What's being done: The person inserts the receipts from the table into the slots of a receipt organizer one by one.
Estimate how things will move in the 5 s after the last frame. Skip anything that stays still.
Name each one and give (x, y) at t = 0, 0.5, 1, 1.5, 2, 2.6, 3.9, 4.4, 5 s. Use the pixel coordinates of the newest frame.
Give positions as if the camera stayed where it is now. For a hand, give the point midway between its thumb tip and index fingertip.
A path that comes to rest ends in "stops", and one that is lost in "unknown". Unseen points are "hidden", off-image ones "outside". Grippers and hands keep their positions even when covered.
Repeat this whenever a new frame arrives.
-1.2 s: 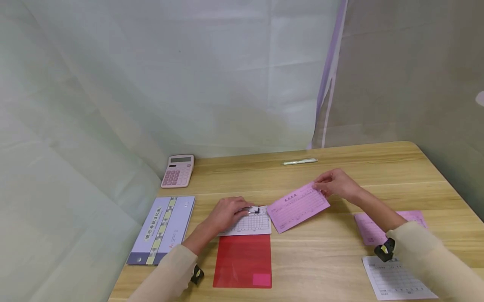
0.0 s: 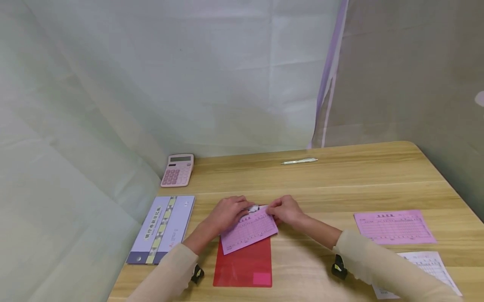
pink receipt: (249, 230) (248, 229) (247, 227) (247, 223) stops

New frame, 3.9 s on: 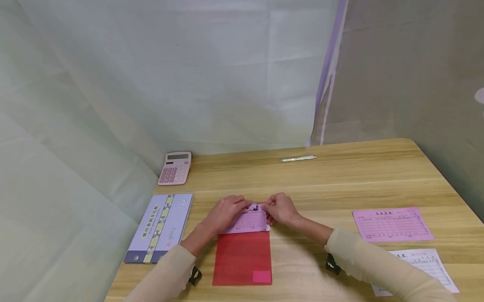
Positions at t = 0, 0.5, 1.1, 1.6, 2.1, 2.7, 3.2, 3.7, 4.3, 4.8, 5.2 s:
pink receipt: (392, 224) (392, 224) (392, 224) (392, 224) (392, 224) (392, 224) (392, 224) (393, 224) (389, 222) (346, 207) (307, 207)
right hand: (255, 210) (255, 210) (258, 206) (259, 208) (283, 195) (360, 188) (399, 202) (407, 209) (402, 208) (360, 195) (320, 191)

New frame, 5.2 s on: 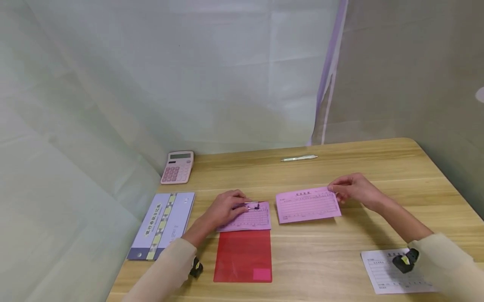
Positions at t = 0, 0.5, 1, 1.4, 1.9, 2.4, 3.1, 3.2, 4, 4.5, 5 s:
pink receipt: (308, 205) (270, 221) (253, 226) (248, 227) (247, 227) (247, 224) (246, 220) stops
right hand: (321, 189) (281, 203) (262, 207) (257, 207) stops

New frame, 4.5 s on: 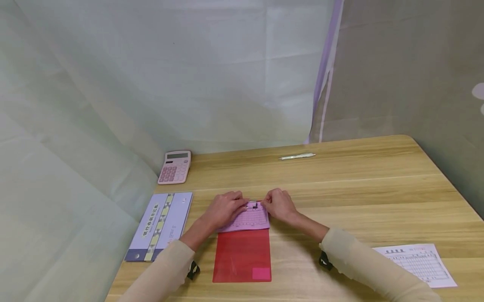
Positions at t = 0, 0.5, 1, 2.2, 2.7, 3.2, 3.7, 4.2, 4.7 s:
white receipt: (413, 264) (413, 264) (413, 264) (413, 264) (413, 264) (409, 260) (406, 257) (397, 249) (346, 221)
right hand: (255, 205) (256, 206) (259, 205) (373, 213) (412, 240) unknown

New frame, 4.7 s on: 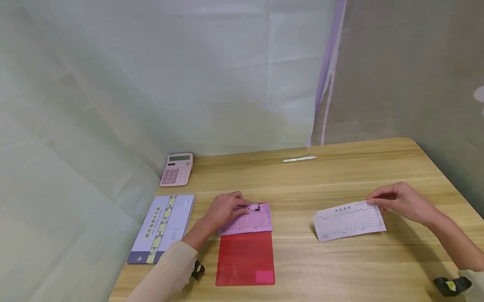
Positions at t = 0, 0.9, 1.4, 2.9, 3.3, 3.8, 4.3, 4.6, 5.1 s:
white receipt: (349, 221) (270, 223) (256, 234) (247, 224) (247, 220) stops
right hand: (362, 203) (276, 203) (261, 211) (257, 210) (257, 209) (257, 207) stops

